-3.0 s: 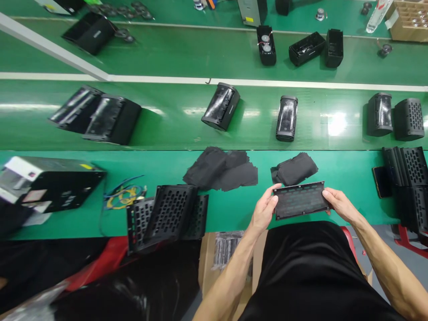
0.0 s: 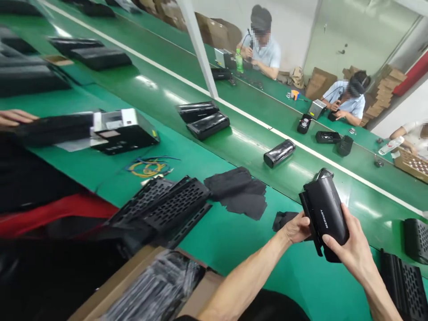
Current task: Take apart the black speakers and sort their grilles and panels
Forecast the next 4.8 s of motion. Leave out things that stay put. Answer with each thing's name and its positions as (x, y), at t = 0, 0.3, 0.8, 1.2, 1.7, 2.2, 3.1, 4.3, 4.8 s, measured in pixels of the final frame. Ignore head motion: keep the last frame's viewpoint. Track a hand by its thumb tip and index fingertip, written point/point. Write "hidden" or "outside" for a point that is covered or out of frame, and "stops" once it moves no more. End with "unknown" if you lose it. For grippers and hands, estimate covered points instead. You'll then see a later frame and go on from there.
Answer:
black speaker body: (328, 214) (320, 226) (328, 229) (349, 253) (368, 247) (342, 267) (320, 286) (381, 207) (386, 212)
black perforated grille: (310, 223) (301, 236) (312, 242) (344, 273) (373, 271) (344, 284) (321, 285) (380, 212) (384, 216)
left hand: (311, 221)/(324, 212) (310, 225)/(325, 211) (319, 225)/(321, 206) (314, 234)/(322, 192) (312, 236)/(323, 234) (301, 258)/(300, 229) (291, 258)/(281, 264) (259, 221)/(252, 228) unknown
right hand: (326, 232)/(343, 203) (322, 239)/(337, 207) (328, 251)/(361, 226) (346, 272)/(361, 247) (337, 265)/(360, 232) (330, 300)/(340, 251) (319, 281)/(318, 284) (370, 238)/(361, 227) unknown

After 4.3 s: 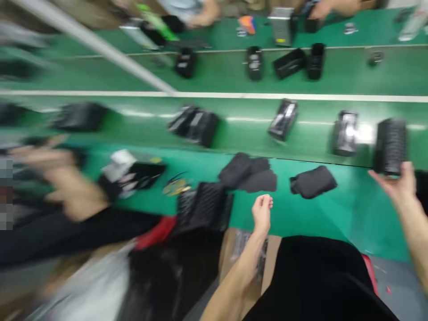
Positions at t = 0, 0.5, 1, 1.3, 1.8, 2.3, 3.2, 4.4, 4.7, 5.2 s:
black speaker body: (390, 147) (399, 157) (408, 168) (414, 175) stops
black perforated grille: (396, 147) (409, 147) (424, 148) outside stops
black perforated grille: hidden hidden (193, 212) (267, 206) (322, 214) (322, 214) (319, 214) (325, 215) stops
black fabric sheet: hidden (312, 185) (312, 185) (312, 185) (311, 184) (324, 221) (319, 219) (326, 219) stops

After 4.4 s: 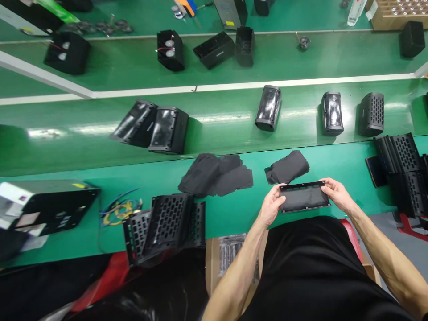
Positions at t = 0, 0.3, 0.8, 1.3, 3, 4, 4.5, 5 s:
black speaker body: (332, 113) (332, 113) (332, 113) (332, 113) (314, 117) (304, 166) (300, 149) (309, 151)
black perforated grille: (304, 196) (306, 196) (306, 195) (305, 191) (274, 168) (298, 170) hidden hidden
black fabric sheet: (304, 198) (305, 198) (306, 196) (304, 190) (253, 170) hidden hidden hidden
left hand: (287, 196)/(286, 185) (286, 197)/(286, 185) (286, 196)/(287, 184) (285, 193)/(284, 182) (245, 171)/(270, 152) (276, 182)/(288, 162) (288, 176)/(284, 148) (244, 205)/(236, 142)
right hand: (320, 188)/(319, 184) (321, 188)/(320, 182) (321, 186)/(320, 180) (322, 179)/(325, 187) (309, 111)/(314, 110) (292, 182)/(302, 143) unknown

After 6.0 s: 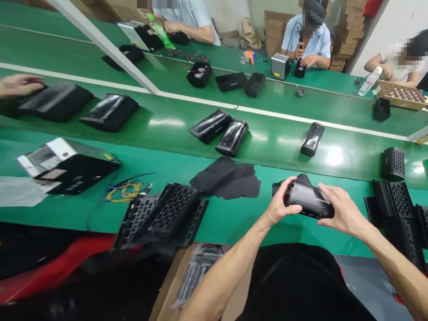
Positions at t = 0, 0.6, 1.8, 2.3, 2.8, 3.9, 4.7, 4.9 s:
black speaker body: (309, 198) (309, 209) hidden (363, 155) stops
black perforated grille: (308, 214) (308, 223) hidden (366, 154) stops
black perforated grille: hidden hidden (166, 221) (172, 206) hidden (305, 217) (303, 220) (304, 216)
black fabric sheet: (288, 185) (288, 185) (288, 185) (288, 185) (293, 184) (302, 230) (302, 224) (303, 220)
left hand: (300, 206)/(295, 175) (292, 204)/(289, 185) (149, 241)/(151, 246) (155, 199)/(161, 203) unknown
right hand: (321, 218)/(322, 183) (333, 218)/(336, 200) unknown

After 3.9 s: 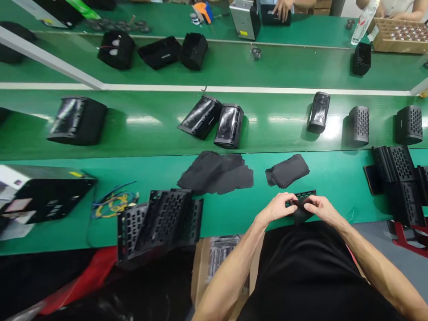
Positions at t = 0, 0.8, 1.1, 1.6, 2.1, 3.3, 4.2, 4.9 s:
black perforated grille: (302, 200) (302, 202) (301, 199) (297, 196) (298, 192) (298, 187) (304, 188) (306, 190)
black fabric sheet: (302, 212) (303, 204) (302, 202) (300, 197) (300, 192) (299, 187) (304, 187) (305, 191)
left hand: (294, 209)/(298, 205) (287, 195)/(284, 197) (287, 195)/(283, 191) (283, 189)/(282, 186) (280, 187)/(278, 184) (279, 183)/(278, 180) (283, 183)/(284, 180) (288, 194)/(286, 182)
right hand: (304, 206)/(303, 207) (315, 190)/(317, 191) (318, 191)/(319, 187) (339, 158)/(340, 156) (348, 142)/(346, 142) (362, 157)/(362, 157) (319, 180)/(322, 182) (321, 180)/(326, 184)

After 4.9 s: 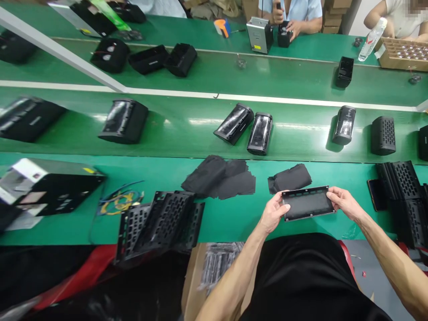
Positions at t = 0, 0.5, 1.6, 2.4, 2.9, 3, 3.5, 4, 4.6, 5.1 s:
black speaker body: (344, 125) (344, 125) hidden (296, 170) (297, 189) (299, 191) (300, 185) (307, 205) (312, 188) (311, 212)
black perforated grille: (308, 202) (308, 201) (268, 174) (281, 182) (288, 194) (290, 195) (293, 191) (308, 213) (326, 202) (312, 220)
black fabric sheet: (308, 204) (308, 202) (268, 174) hidden hidden hidden hidden hidden hidden hidden
left hand: (290, 205)/(290, 192) (291, 203)/(290, 190) (252, 165)/(285, 169) (273, 179)/(290, 167) (280, 192)/(297, 175) (283, 193)/(299, 176) (291, 188)/(298, 167) (278, 202)/(285, 159) (290, 202)/(297, 178) (291, 216)/(286, 185)

